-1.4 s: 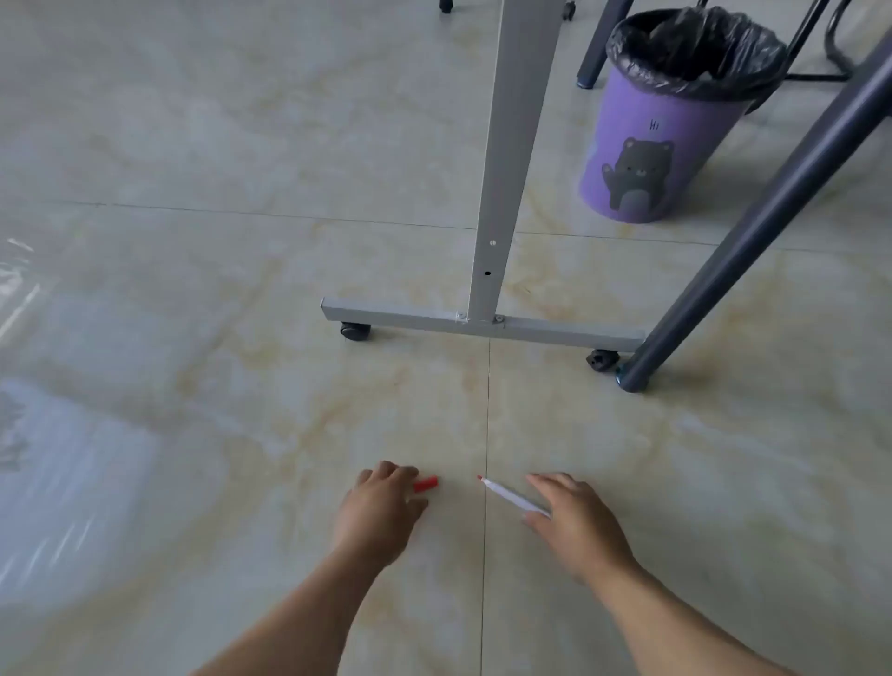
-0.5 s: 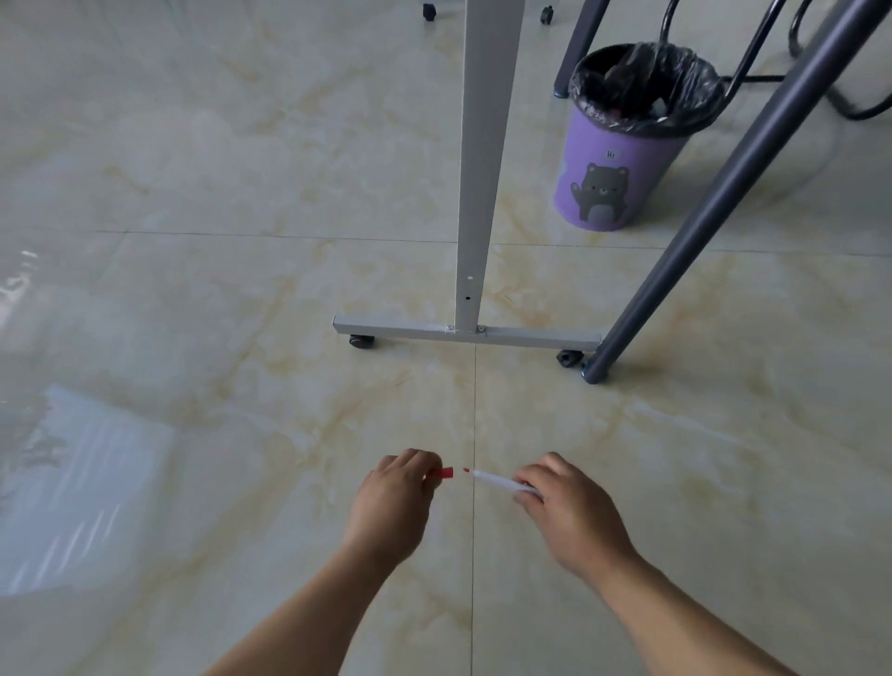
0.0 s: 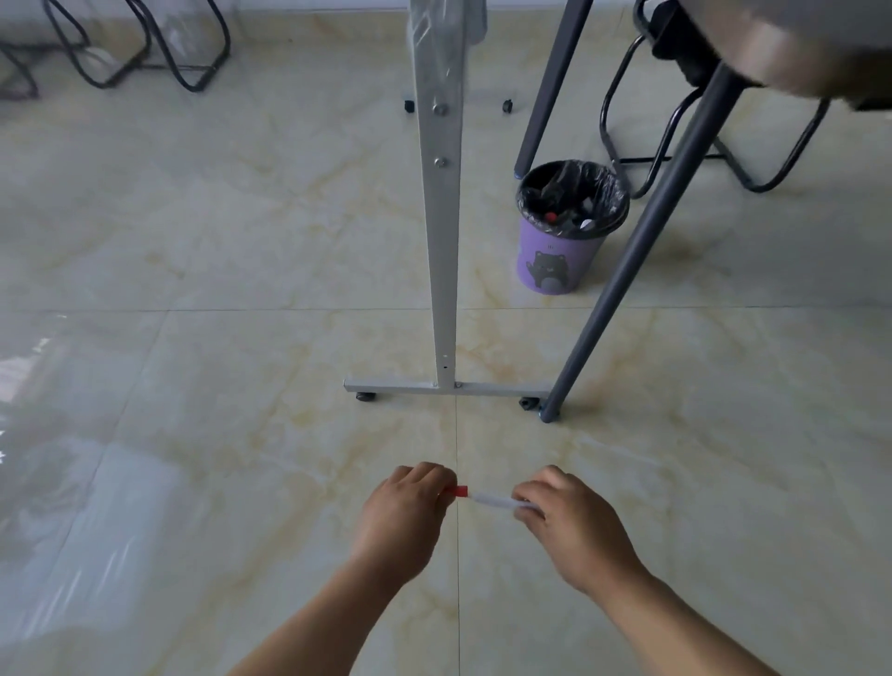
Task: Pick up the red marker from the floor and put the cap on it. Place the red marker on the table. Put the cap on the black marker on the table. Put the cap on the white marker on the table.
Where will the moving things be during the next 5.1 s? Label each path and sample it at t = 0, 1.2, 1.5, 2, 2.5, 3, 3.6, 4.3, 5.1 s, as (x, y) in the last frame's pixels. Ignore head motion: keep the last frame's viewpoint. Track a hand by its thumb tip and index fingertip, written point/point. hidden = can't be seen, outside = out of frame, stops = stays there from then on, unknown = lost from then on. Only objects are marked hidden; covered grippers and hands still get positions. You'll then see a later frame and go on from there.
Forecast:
red marker: (507, 503) outside outside outside outside stops
red marker cap: (457, 491) outside outside outside outside stops

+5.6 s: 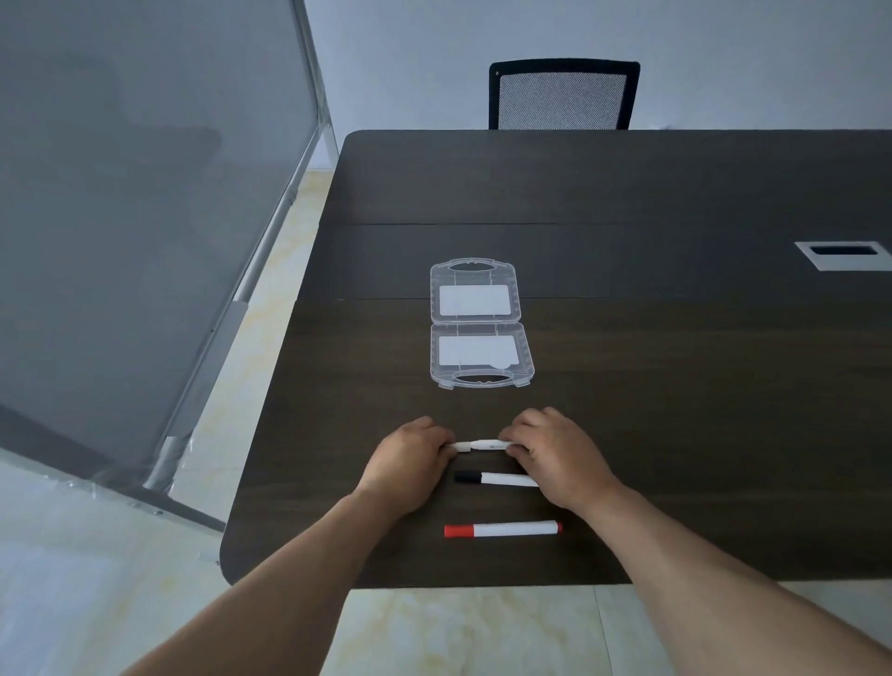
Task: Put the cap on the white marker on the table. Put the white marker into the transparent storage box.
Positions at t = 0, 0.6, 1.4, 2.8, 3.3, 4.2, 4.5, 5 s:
white marker: (505, 445) (506, 446) (502, 444) (484, 335) (475, 336) stops
white marker cap: (460, 446) (469, 446) (463, 444) (453, 334) (445, 337) stops
left hand: (455, 438)/(457, 434) (463, 438)/(466, 436) (454, 397)/(453, 371) (444, 400)/(449, 395) stops
right hand: (509, 444)/(495, 431) (510, 444)/(495, 435) (507, 442)/(489, 428) (491, 343)/(479, 324) (484, 340)/(478, 333) (495, 337)/(478, 330) (478, 354)/(472, 346) (511, 481)/(508, 470)

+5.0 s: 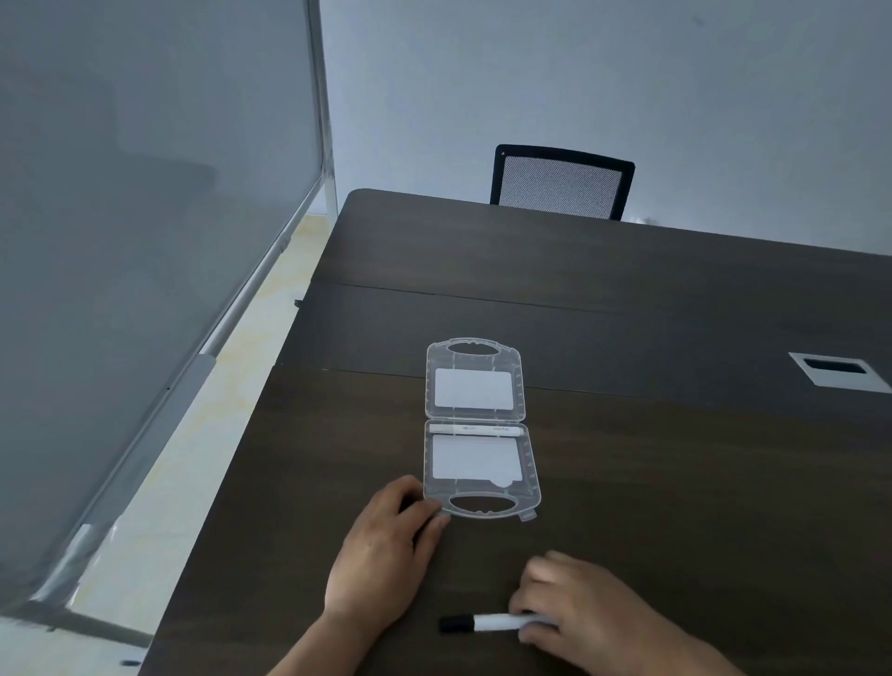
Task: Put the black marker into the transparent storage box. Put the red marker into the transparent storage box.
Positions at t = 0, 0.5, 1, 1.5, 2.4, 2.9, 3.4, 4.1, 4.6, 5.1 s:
red marker: outside outside outside outside outside outside outside outside (509, 471) (483, 449)
red marker cap: outside outside outside outside outside outside outside outside (466, 464) (440, 449)
black marker: (517, 622) (502, 440) (481, 436) stops
black marker cap: (456, 624) (460, 434) (439, 436) stops
right hand: (516, 636)/(509, 614) (510, 444)/(500, 432) (480, 440)/(473, 426) (491, 457)/(473, 429) (487, 450)/(476, 444) (474, 460)/(442, 417) (486, 455)/(462, 406) outside (521, 489)/(503, 464) (480, 460)/(466, 441)

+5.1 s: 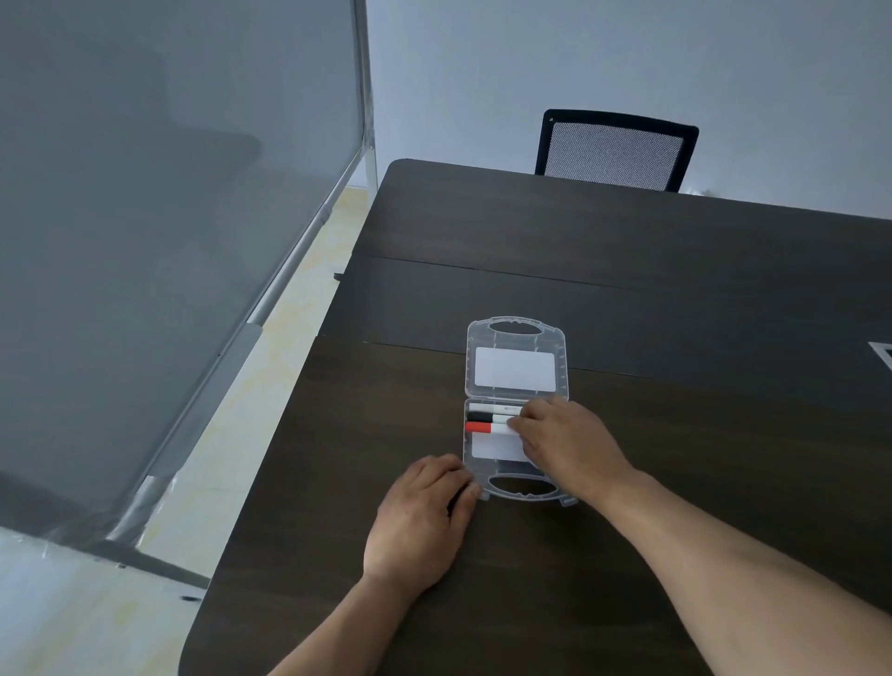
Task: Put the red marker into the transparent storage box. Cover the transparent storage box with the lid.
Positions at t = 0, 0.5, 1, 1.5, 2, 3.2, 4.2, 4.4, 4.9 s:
transparent storage box with hinged lid: (519, 407) (519, 407) (519, 407) (519, 407) (521, 408) (523, 451) stops
left hand: (476, 486)/(477, 474) (475, 487)/(475, 478) (476, 488)/(477, 480) (475, 488)/(473, 480) (477, 489)/(474, 481) (495, 517)/(462, 426) (483, 497)/(476, 468) (487, 492)/(478, 468) (491, 495)/(484, 460)
right hand: (519, 440)/(505, 420) (517, 443)/(503, 413) (522, 450)/(494, 416) (554, 313)/(574, 310) (582, 319)/(580, 304) (565, 528)/(563, 476) (573, 504)/(559, 470) (574, 500)/(564, 455) (571, 506)/(575, 437)

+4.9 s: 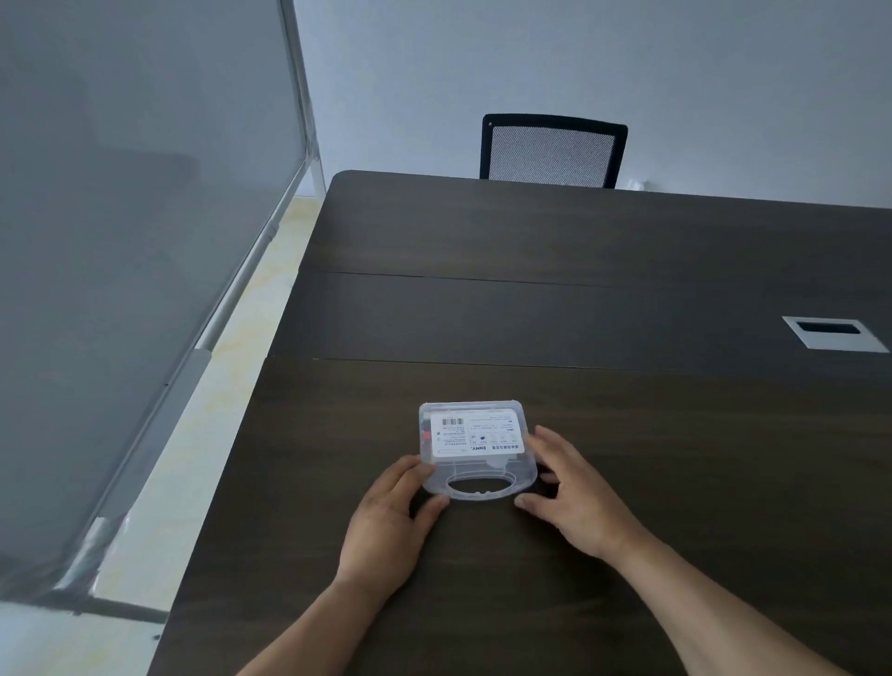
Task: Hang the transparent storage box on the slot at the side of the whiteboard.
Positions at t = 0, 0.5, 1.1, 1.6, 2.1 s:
transparent storage box with hinged lid: (477, 447) (461, 451) (293, 402) (100, 427) (120, 433)
left hand: (443, 497)/(435, 464) (433, 510)/(414, 464) (217, 484)/(200, 438) (18, 533)/outside (64, 509)/(50, 479)
right hand: (519, 498)/(518, 433) (498, 456)/(504, 432) (341, 370)/(344, 370) (96, 368)/(111, 383) (92, 383)/(132, 391)

